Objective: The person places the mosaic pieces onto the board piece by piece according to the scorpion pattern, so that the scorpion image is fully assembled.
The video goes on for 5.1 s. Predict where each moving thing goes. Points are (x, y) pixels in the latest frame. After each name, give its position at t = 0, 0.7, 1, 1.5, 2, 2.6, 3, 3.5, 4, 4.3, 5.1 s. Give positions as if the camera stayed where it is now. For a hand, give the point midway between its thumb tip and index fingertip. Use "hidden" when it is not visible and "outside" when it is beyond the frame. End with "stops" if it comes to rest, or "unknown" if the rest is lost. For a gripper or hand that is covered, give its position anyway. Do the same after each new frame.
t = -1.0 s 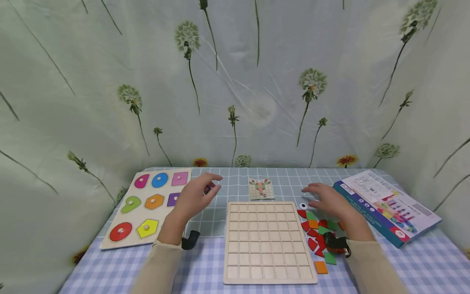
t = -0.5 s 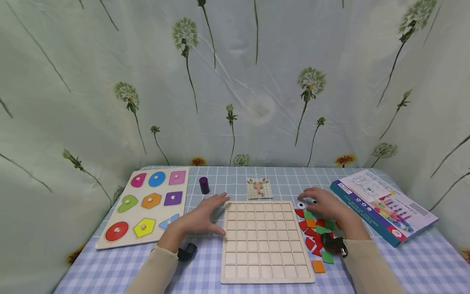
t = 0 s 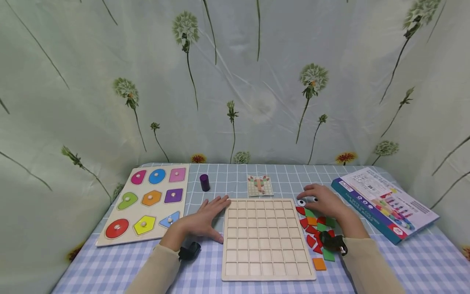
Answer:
white eye tile: (301, 203) (294, 192) (277, 194) (256, 202) (252, 204) stops
right hand: (299, 205) (293, 195) (277, 198) (255, 206) (250, 205) (249, 205) (256, 199) (289, 188) (309, 196) (314, 202) (312, 200)

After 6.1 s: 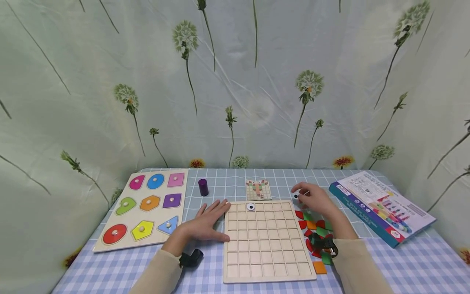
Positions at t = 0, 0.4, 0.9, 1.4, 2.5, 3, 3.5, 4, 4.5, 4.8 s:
white eye tile: (296, 196) (288, 199) (276, 203) (271, 204) stops
right hand: (292, 196) (285, 198) (274, 202) (270, 205) (269, 205) (284, 201) (297, 212) (304, 217) stops

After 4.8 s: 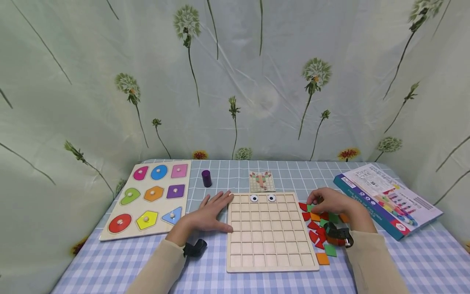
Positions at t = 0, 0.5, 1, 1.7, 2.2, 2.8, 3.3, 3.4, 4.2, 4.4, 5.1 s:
red quarter-circle tile: (303, 207) (303, 207) (303, 207) (303, 207) (303, 207) (303, 207) (303, 208) (303, 208) (293, 190) (288, 190) (283, 193)
right hand: (309, 211) (304, 209) (304, 210) (306, 210) (304, 209) (302, 210) (302, 212) (302, 212) (291, 190) (288, 190) (282, 191)

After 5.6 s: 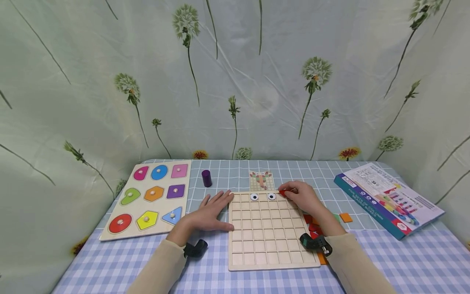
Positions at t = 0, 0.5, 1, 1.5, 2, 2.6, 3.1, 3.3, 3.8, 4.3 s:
right hand: (281, 192) (279, 195) (279, 195) (279, 195) (279, 196) (282, 198) (301, 205) (308, 210) (313, 214) (313, 214)

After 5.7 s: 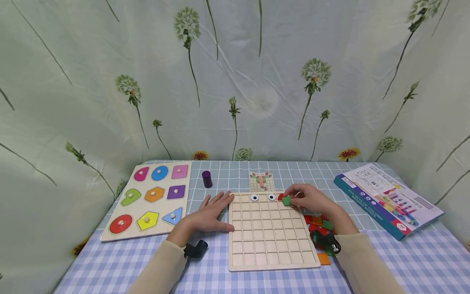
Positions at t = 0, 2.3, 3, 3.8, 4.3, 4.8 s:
red quarter-circle tile: (308, 219) (308, 219) (308, 219) (307, 211) (301, 199) (295, 200)
right hand: (286, 200) (298, 206) (305, 219) (305, 213) (298, 200) (292, 199)

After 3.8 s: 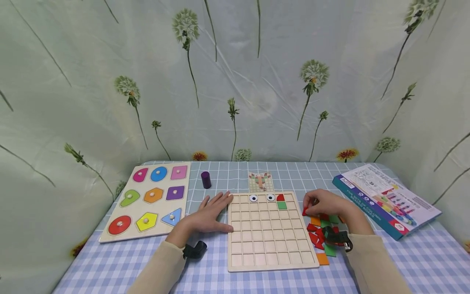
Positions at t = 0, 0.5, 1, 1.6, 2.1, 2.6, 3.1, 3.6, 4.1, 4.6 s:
red quarter-circle tile: (305, 212) (300, 200) (294, 201) (294, 202) stops
right hand: (303, 213) (297, 200) (291, 199) (289, 201) (289, 203) (289, 205) (288, 207) (290, 202) (297, 204) (315, 213)

